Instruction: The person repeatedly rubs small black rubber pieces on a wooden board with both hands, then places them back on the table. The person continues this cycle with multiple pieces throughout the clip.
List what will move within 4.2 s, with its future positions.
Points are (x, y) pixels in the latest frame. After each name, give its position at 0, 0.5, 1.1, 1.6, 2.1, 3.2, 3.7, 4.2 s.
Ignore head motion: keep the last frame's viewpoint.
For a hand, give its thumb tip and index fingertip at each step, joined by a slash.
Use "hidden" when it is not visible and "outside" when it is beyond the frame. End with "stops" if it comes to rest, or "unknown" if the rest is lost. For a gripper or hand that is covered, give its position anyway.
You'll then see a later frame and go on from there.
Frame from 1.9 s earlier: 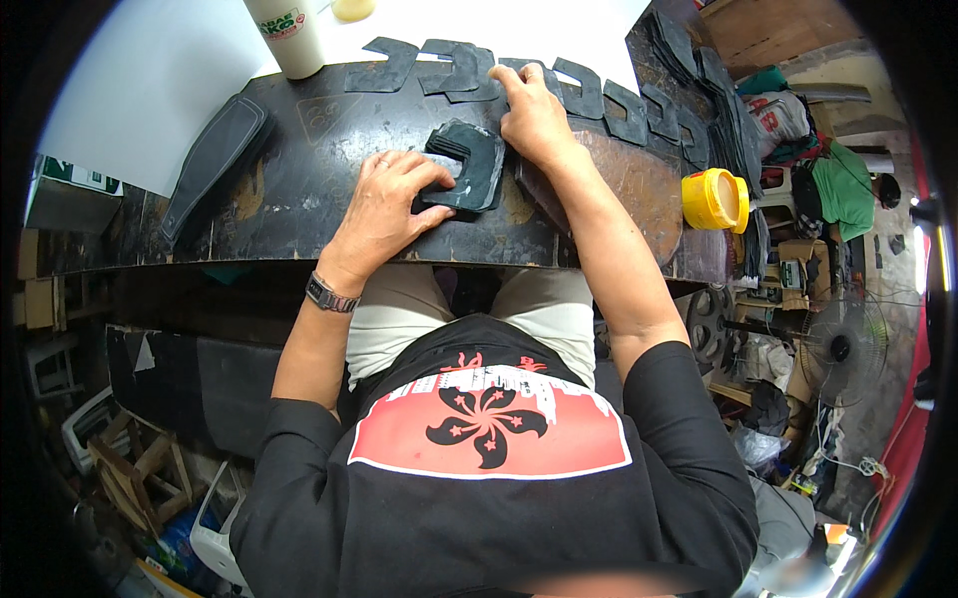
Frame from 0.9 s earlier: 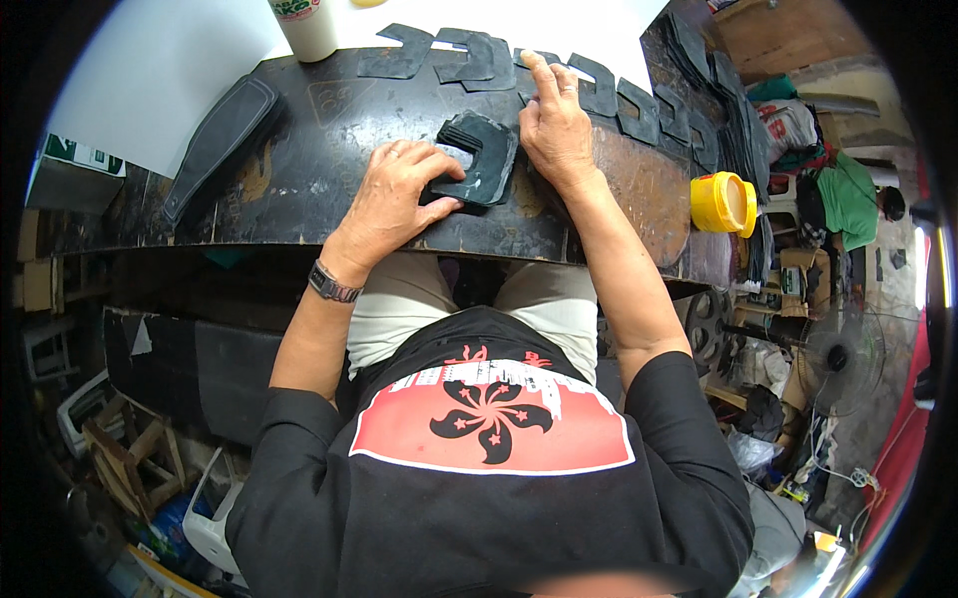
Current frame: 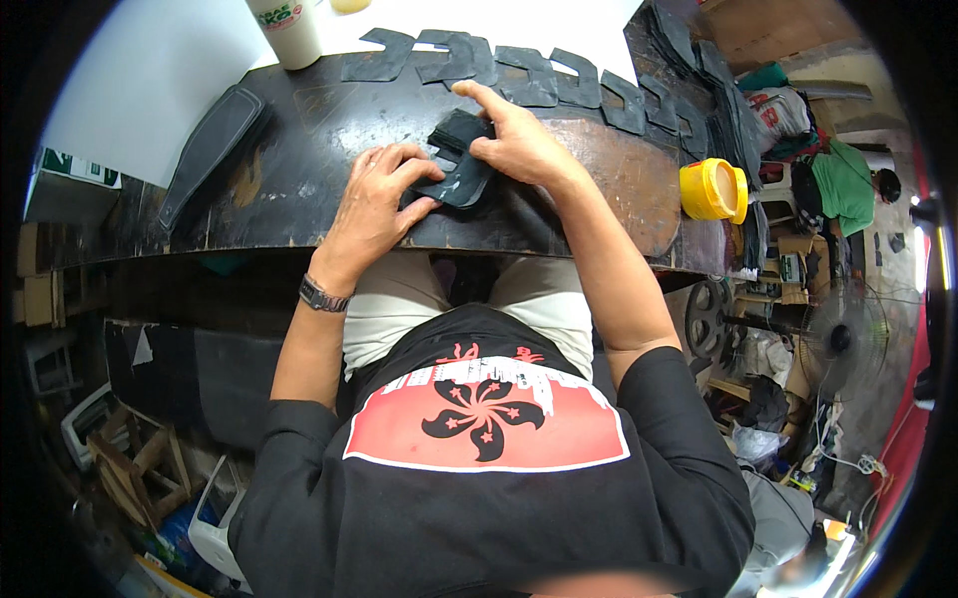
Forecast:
stack of black U-shaped rubber pieces: (463, 160) (466, 163) (595, 180) (591, 171) (599, 176) (614, 195) stops
left hand: (429, 204)/(433, 177) (420, 199)/(425, 153) (583, 177)/(588, 115) (574, 176)/(554, 95) (574, 185)/(572, 103) (578, 201)/(615, 173) (575, 202)/(601, 183) (576, 201)/(600, 185)
right hand: (476, 145)/(455, 85) (481, 155)/(482, 73) (603, 194)/(670, 139) (605, 199)/(666, 143) (613, 199)/(679, 158) (630, 166)/(675, 130) (649, 180)/(670, 148) (614, 215)/(632, 183)

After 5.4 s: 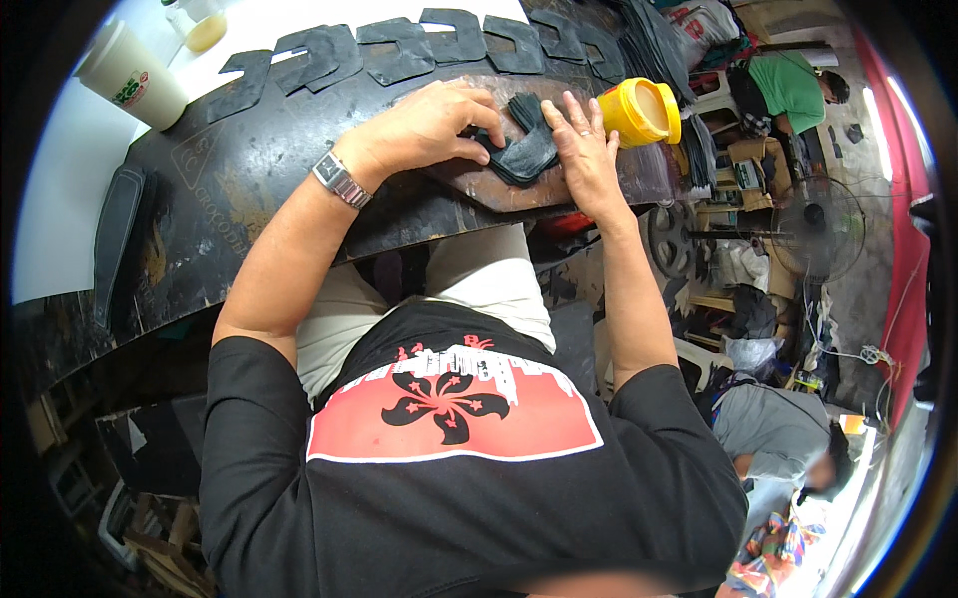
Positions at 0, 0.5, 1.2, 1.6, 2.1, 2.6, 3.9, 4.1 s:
left hand: (481, 159)/(492, 140) (481, 162)/(492, 141) (475, 159)/(489, 139) (472, 147)/(494, 121) (455, 107)/(488, 99) (488, 144)/(486, 128) (491, 158)/(493, 139) (492, 157)/(490, 138)
right hand: (555, 133)/(544, 107) (512, 138)/(513, 94) (490, 193)/(530, 135) (455, 205)/(517, 135) (450, 201)/(472, 128) (578, 164)/(555, 142) (562, 132)/(592, 99) (564, 134)/(598, 101)

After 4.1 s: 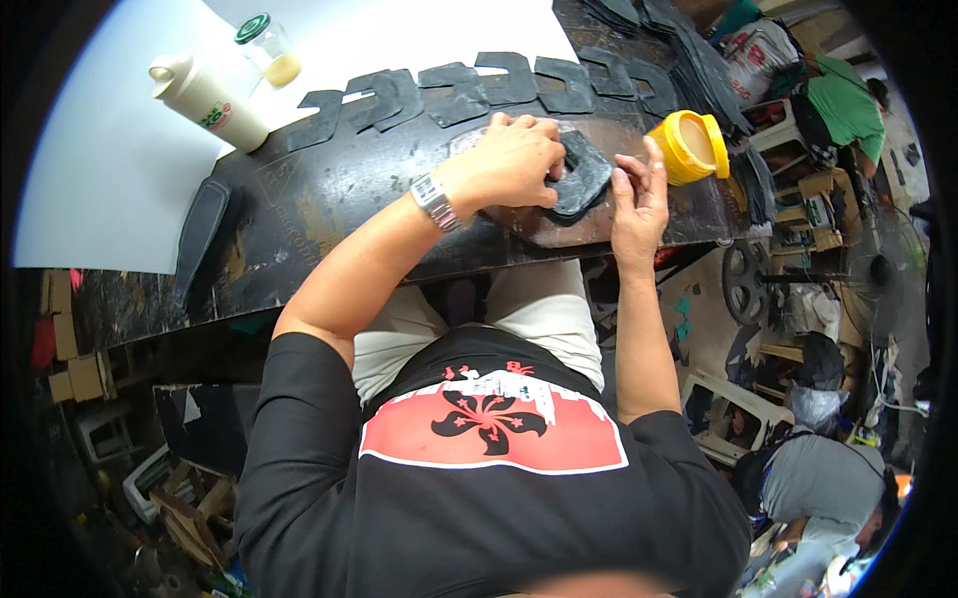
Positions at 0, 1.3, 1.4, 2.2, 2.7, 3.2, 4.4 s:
black U-shaped rubber piece: (584, 175) (582, 183) (579, 182) (326, 111) (325, 111) (323, 114) (317, 127)
left hand: (544, 195)/(543, 176) (548, 189)/(571, 166) (550, 187)/(576, 159) (302, 121)/(311, 84) (301, 130)/(309, 88) (297, 134)/(306, 100) (533, 207)/(550, 186)
right hand: (613, 172)/(644, 137) (604, 183)/(634, 138) (604, 184)/(632, 138) (600, 178)/(633, 138) (596, 181)/(630, 138) (596, 181)/(627, 137) (675, 152)/(693, 140)

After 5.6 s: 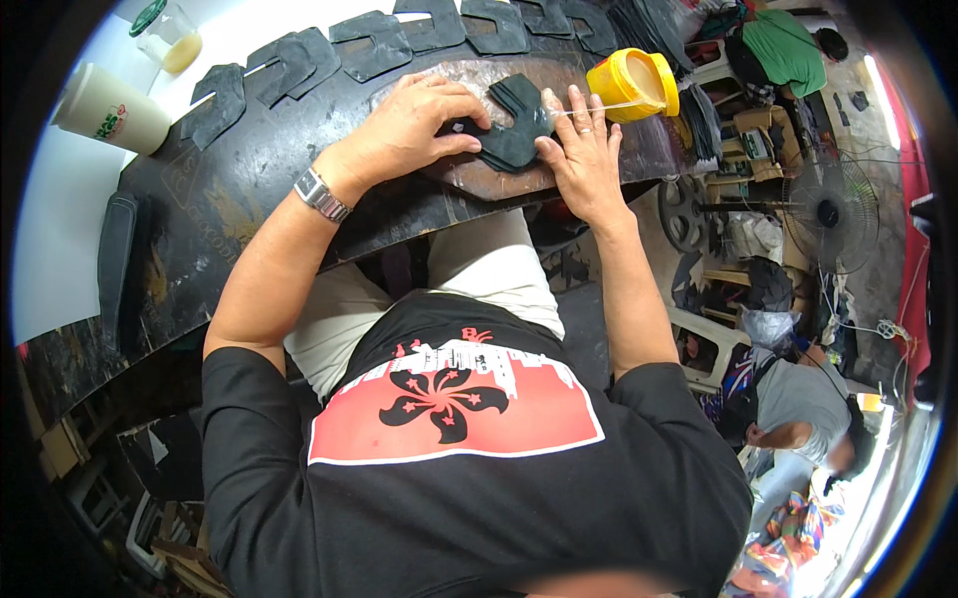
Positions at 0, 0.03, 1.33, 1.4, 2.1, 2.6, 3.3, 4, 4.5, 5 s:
left hand: (470, 145)/(482, 123) (468, 146)/(481, 124) (464, 143)/(479, 122) (464, 144)/(478, 123) (464, 134)/(479, 108) (461, 131)/(484, 85) (465, 130)/(491, 79) (428, 87)/(464, 62) (446, 108)/(466, 105) (482, 135)/(479, 105)
right hand: (532, 142)/(544, 97) (530, 144)/(542, 98) (509, 125)/(525, 79) (508, 126)/(521, 78) (577, 134)/(520, 109) (480, 190)/(497, 120) (476, 191)/(505, 117) (469, 176)/(471, 110) (484, 184)/(469, 147) (552, 135)/(555, 105)

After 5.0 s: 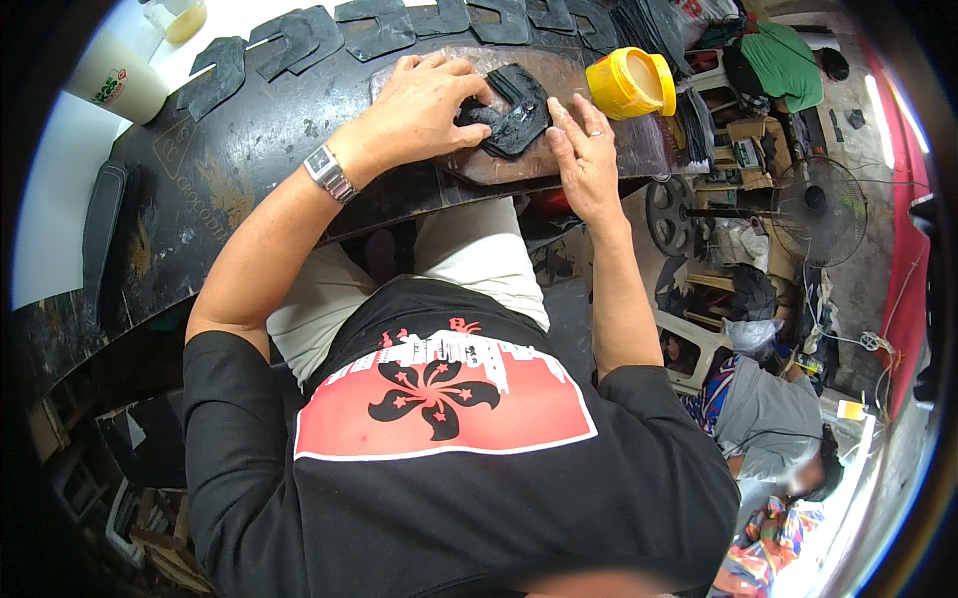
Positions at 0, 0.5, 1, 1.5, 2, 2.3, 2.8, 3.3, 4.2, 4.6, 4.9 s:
black U-shaped rubber piece: (519, 115) (524, 116) (523, 116) (523, 123) (498, 139) (494, 146) (497, 145) (492, 146) (511, 137) (520, 132) (473, 157)
black U-shaped rubber piece: hidden hidden hidden hidden hidden hidden hidden (517, 141) (633, 137) (578, 118) (524, 105)
left hand: (479, 127)/(478, 97) (475, 126)/(483, 96) (475, 127)/(485, 111) (467, 128)/(510, 99) (455, 106)/(481, 71) (459, 108)/(479, 76) (468, 105)/(486, 82) (477, 140)/(507, 105) (489, 129)/(540, 92) (506, 96)/(519, 114) (475, 125)/(483, 105)
right hand: (549, 132)/(553, 103) (553, 173)/(538, 146) (574, 122)/(607, 90) (581, 127)/(622, 99) (568, 125)/(616, 93) (549, 136)/(606, 94) (524, 148)/(593, 91) (523, 156)/(585, 82) (668, 146)/(760, 131) (553, 147)/(595, 89) (480, 186)/(531, 116)

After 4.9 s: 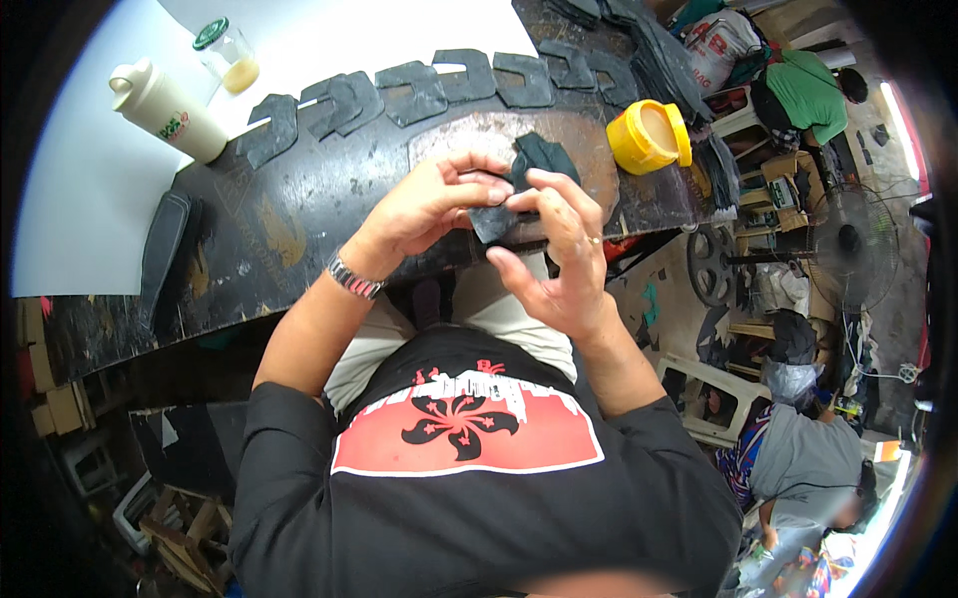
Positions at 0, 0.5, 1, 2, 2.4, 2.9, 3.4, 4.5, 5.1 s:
black U-shaped rubber piece: (494, 218) (502, 182) (412, 217) (320, 199) (301, 198) (298, 197) (292, 198) (296, 197) (286, 206)
black U-shaped rubber piece: (554, 161) (554, 161) (554, 161) (554, 161) (554, 161) (549, 170) (575, 178) hidden hidden
left hand: (497, 189)/(507, 169) (467, 172)/(486, 157) (389, 220)/(394, 176) (295, 226)/(311, 174) (286, 203)/(285, 164) (281, 209)/(283, 166) (278, 211)/(281, 166) (298, 200)/(275, 160) (260, 199)/(247, 171)
right hand: (500, 244)/(532, 184) (518, 209)/(567, 133) (537, 187)/(590, 124) (580, 171)/(616, 135) (585, 182)/(640, 138) (571, 190)/(599, 134) (606, 173)/(643, 114) (410, 200)/(409, 126) (313, 194)/(299, 173)

